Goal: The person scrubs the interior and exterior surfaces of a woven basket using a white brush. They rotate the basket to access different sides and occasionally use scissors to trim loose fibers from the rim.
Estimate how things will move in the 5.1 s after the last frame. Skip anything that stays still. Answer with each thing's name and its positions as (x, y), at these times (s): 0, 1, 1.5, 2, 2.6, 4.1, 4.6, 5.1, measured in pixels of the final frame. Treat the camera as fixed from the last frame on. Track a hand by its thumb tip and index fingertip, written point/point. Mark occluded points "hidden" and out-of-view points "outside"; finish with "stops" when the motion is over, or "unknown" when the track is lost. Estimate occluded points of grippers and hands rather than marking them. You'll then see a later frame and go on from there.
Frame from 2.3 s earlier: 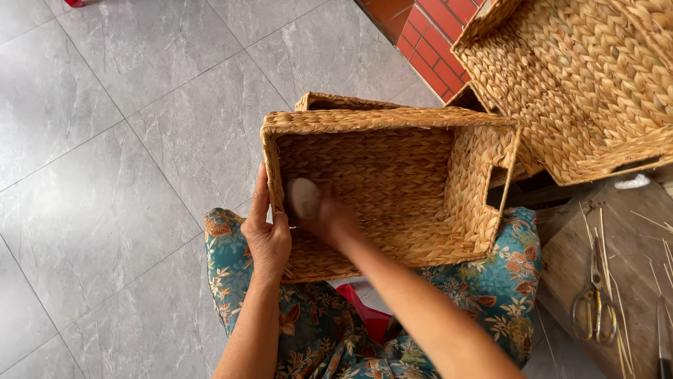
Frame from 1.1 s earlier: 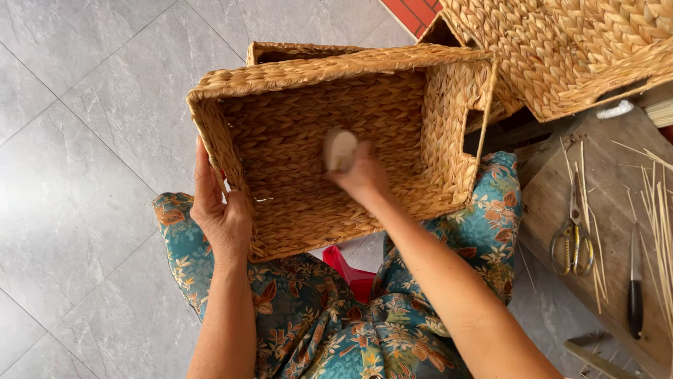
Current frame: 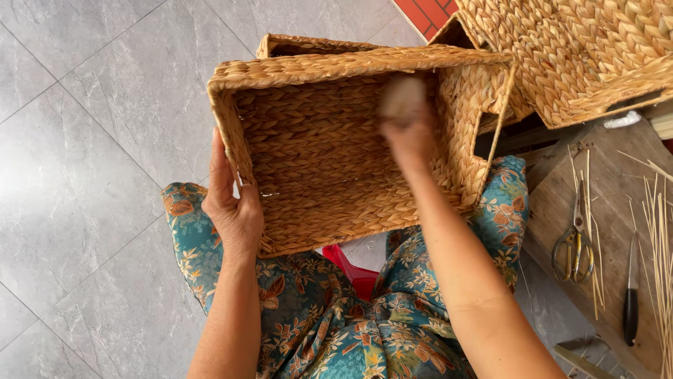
white oval scrub brush: (403, 100) (379, 97) (265, 162) (425, 154) (506, 153) (450, 110) (412, 98) (418, 72)
rectangular woven basket: (357, 147) (346, 142) (351, 146) (353, 162) (344, 153) (196, 10) outside outside
left hand: (246, 183)/(220, 130) (245, 189)/(219, 132) (246, 186)/(221, 131) (249, 176)/(216, 146) (226, 181)/(214, 168) (32, 105)/outside unknown
right hand: (383, 123)/(411, 98) (380, 111)/(401, 98) (268, 177)/(277, 151) (414, 165)/(440, 147) (496, 166)/(539, 141) (460, 116)/(455, 95) (417, 101)/(417, 80) (425, 72)/(421, 55)

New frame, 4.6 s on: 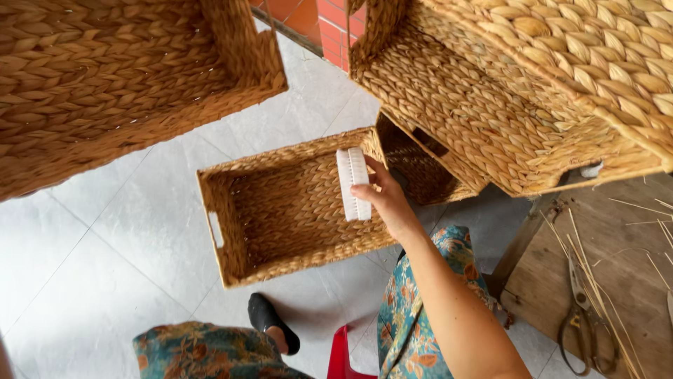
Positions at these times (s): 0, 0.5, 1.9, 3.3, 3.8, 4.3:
white oval scrub brush: (354, 183) (348, 162) (364, 155) (339, 279) (456, 367) (444, 368)
rectangular woven basket: (174, 94) (235, 28) (304, 37) hidden (269, 164) (269, 164)
rectangular woven basket: (526, 79) (526, 79) (526, 79) (455, 107) (321, 352) (311, 260)
right hand: (355, 191)/(360, 158) (349, 169)/(354, 137) (367, 156)/(371, 135) (368, 306)/(330, 225) outside/(449, 318) outside/(448, 299)

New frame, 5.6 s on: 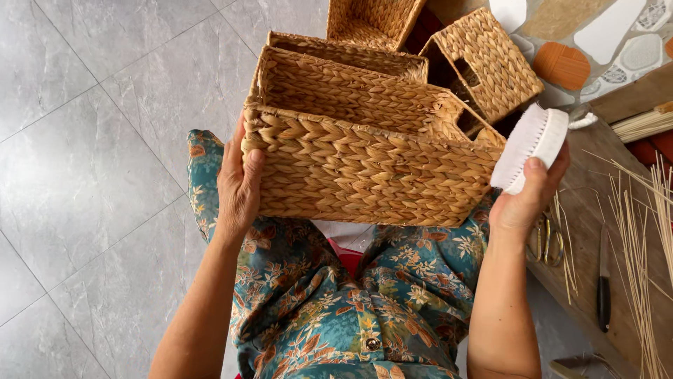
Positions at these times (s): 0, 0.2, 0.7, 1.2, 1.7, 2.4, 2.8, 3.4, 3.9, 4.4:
white oval scrub brush: (530, 148) (533, 142) (518, 128) (315, 154) (322, 163) (341, 186) (506, 191) (429, 195) (252, 200) (448, 173)
rectangular woven basket: (368, 147) (362, 147) (361, 163) (370, 161) (362, 164) (358, 170) (354, 164) (363, 166) (370, 161) (366, 161)
left hand: (259, 149)/(243, 118) (251, 147)/(242, 118) (250, 160)/(229, 131) (245, 167)/(229, 135) (244, 167)/(227, 133) (250, 169)/(232, 136) (249, 167)/(230, 134) (243, 169)/(230, 138) (226, 173)/(227, 144) (228, 178)/(229, 148)
right hand: (534, 163)/(563, 131) (540, 158)/(564, 127) (507, 140)/(555, 113) (316, 183)/(323, 144) (318, 187)/(341, 150) (335, 211)/(363, 172) (477, 200)/(531, 181) (410, 208)/(454, 181) (245, 225)/(253, 177) (416, 181)/(469, 155)

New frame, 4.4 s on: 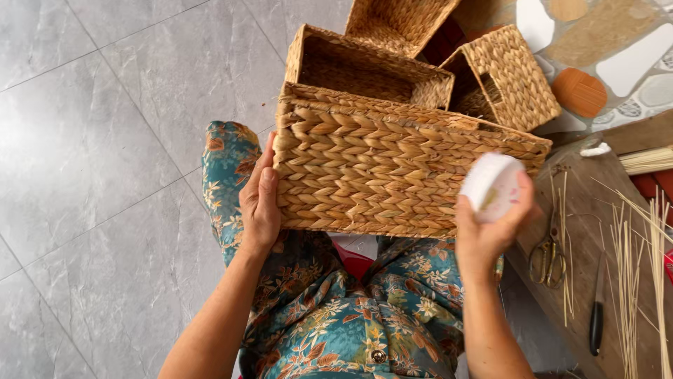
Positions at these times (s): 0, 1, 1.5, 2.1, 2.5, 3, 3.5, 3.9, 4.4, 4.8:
white oval scrub brush: (493, 187) (287, 164) (439, 202) (479, 224) (345, 216) (472, 198) (544, 174) (530, 166) (284, 172) (461, 185)
right hand: (457, 192)/(519, 172) (278, 192)/(305, 137) (411, 211)/(467, 187) (455, 233)/(504, 205) (335, 244)/(358, 203) (446, 207)/(502, 189) (512, 175)/(580, 160) (499, 168)/(565, 152) (275, 193)/(297, 136) (434, 198)/(487, 170)

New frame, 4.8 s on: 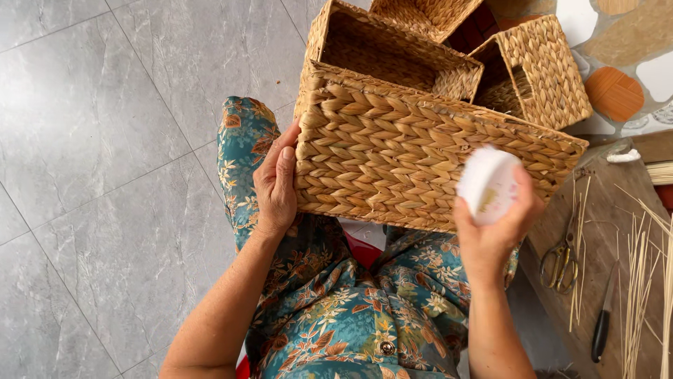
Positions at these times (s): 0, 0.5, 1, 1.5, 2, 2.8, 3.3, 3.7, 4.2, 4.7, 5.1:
white oval scrub brush: (490, 185) (343, 205) (502, 201) (576, 195) (346, 167) (340, 151) (545, 156) (356, 161) (461, 195) (487, 217) (449, 211)
rectangular woven basket: (429, 153) (429, 158) (411, 160) (394, 163) (404, 160) (400, 163) (421, 167) (427, 167) (443, 172) (449, 163) (450, 170)
left hand: (287, 151)/(297, 127) (286, 150)/(293, 129) (299, 150)/(294, 126) (288, 154)/(284, 132) (318, 171)/(304, 138) (282, 167)/(289, 154) (295, 159)/(292, 136) (297, 158)/(294, 136) (303, 158)/(302, 137) stops
right hand: (458, 196)/(521, 172) (334, 231)/(355, 187) (469, 211)/(536, 194) (539, 196)/(614, 183) (314, 205)/(368, 153) (311, 184)/(359, 137) (505, 164)/(588, 147) (343, 184)/(377, 140) (427, 209)/(489, 179) (464, 222)/(501, 199) (423, 224)/(474, 197)

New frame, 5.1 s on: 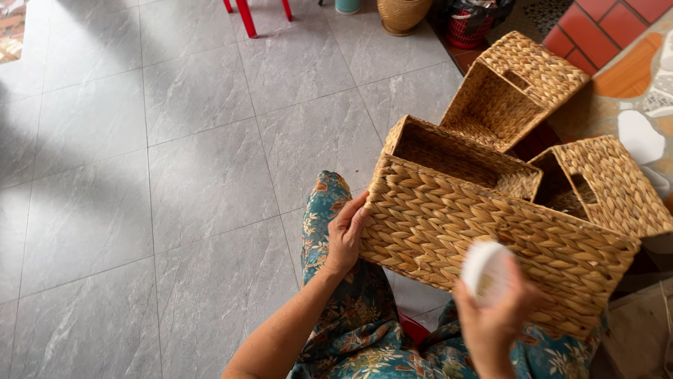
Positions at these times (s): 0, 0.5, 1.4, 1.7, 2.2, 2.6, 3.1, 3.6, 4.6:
white oval scrub brush: (488, 274) (484, 268) (485, 273) (487, 274) (477, 279) (459, 266) (487, 262) (581, 256) (395, 224)
rectangular woven basket: (492, 240) (483, 240) (480, 235) (480, 235) (480, 235) (480, 235) (474, 237) stops
left hand: (364, 209)/(367, 194) (378, 218)/(380, 194) outside outside (494, 301)/(552, 287) (412, 189)/(418, 158) (402, 185)/(411, 156) (397, 184)/(406, 156) (366, 187)/(366, 157)
right hand: (462, 284)/(512, 262) (458, 278)/(507, 250) (461, 287)/(511, 262) (461, 287)/(511, 263) (454, 286)/(485, 259) (438, 281)/(485, 254) (460, 274)/(518, 254) (542, 259)/(615, 250) (379, 241)/(417, 203)

